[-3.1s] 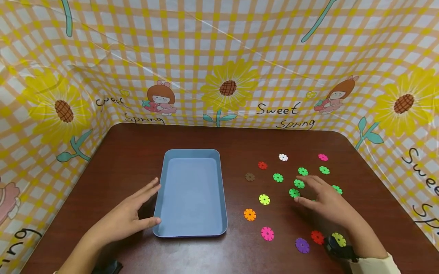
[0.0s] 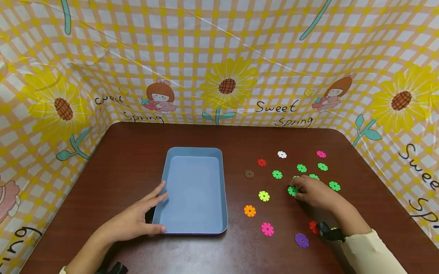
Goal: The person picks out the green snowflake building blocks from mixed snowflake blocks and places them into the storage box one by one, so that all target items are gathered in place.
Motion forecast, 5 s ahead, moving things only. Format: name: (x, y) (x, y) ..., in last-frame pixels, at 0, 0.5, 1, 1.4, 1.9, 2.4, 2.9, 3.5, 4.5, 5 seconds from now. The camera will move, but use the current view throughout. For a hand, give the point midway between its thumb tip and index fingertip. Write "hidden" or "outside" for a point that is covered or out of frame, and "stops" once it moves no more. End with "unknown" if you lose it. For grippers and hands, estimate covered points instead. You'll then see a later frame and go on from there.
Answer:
green snowflake block: (293, 191) (293, 191) (292, 189) (288, 186) (272, 173) (249, 165) (228, 157) (210, 150) (188, 150) (182, 153)
right hand: (301, 191) (303, 192) (300, 190) (297, 187) (283, 175) (261, 167) (241, 159) (223, 151) (200, 151) (194, 153)

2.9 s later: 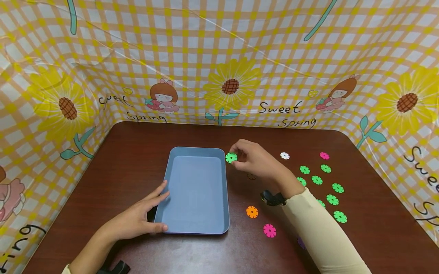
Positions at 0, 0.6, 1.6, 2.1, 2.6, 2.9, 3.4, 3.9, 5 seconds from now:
green snowflake block: (231, 158) (213, 150) (190, 150) (185, 153) (184, 158) (184, 160) (182, 163) stops
right hand: (243, 160) (226, 152) (203, 151) (197, 153) (195, 158) (194, 159) (194, 162) stops

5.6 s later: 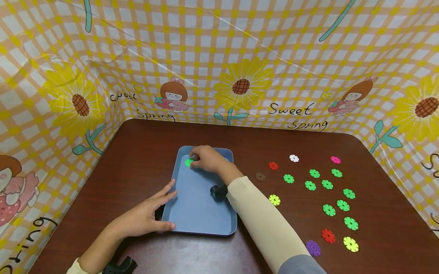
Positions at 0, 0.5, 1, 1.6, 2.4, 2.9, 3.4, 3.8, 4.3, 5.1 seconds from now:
right hand: (202, 161) (207, 154) (231, 149) (264, 156) (294, 172) (297, 178) (297, 178) (298, 179) (297, 178) (293, 175)

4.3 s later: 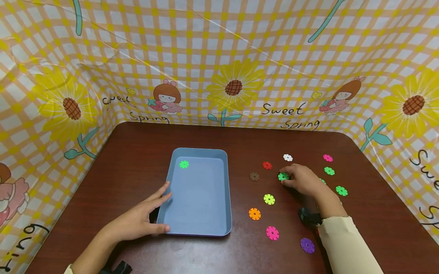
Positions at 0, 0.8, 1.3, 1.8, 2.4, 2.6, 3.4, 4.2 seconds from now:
green snowflake block: (283, 177) (279, 172) (270, 167) (260, 162) (243, 157) (238, 158) (222, 156) (205, 157)
right hand: (290, 177) (287, 174) (279, 168) (269, 163) (252, 159) (247, 160) (232, 159) (215, 159)

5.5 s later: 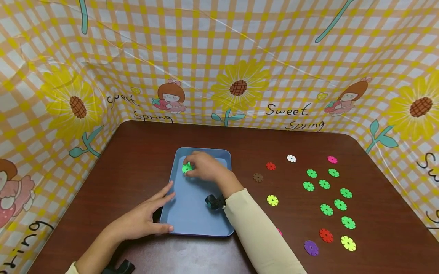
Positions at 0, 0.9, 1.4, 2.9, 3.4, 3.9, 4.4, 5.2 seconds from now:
right hand: (197, 170) (196, 176) (196, 175) (212, 160) (239, 159) (272, 164) (299, 173) (313, 183)

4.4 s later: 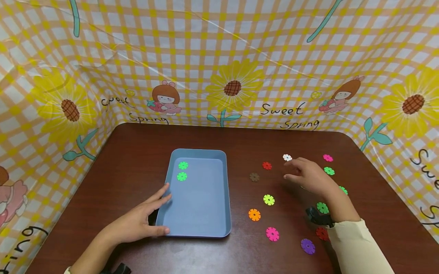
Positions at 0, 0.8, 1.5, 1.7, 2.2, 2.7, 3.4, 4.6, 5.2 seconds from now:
green snowflake block: (304, 185) (304, 185) (304, 184) (304, 185) (304, 185) (305, 186) (304, 186) (273, 171) (247, 163)
right hand: (295, 172) (309, 182) (312, 185) (312, 187) (312, 187) (312, 187) (311, 187) (282, 173) (257, 166)

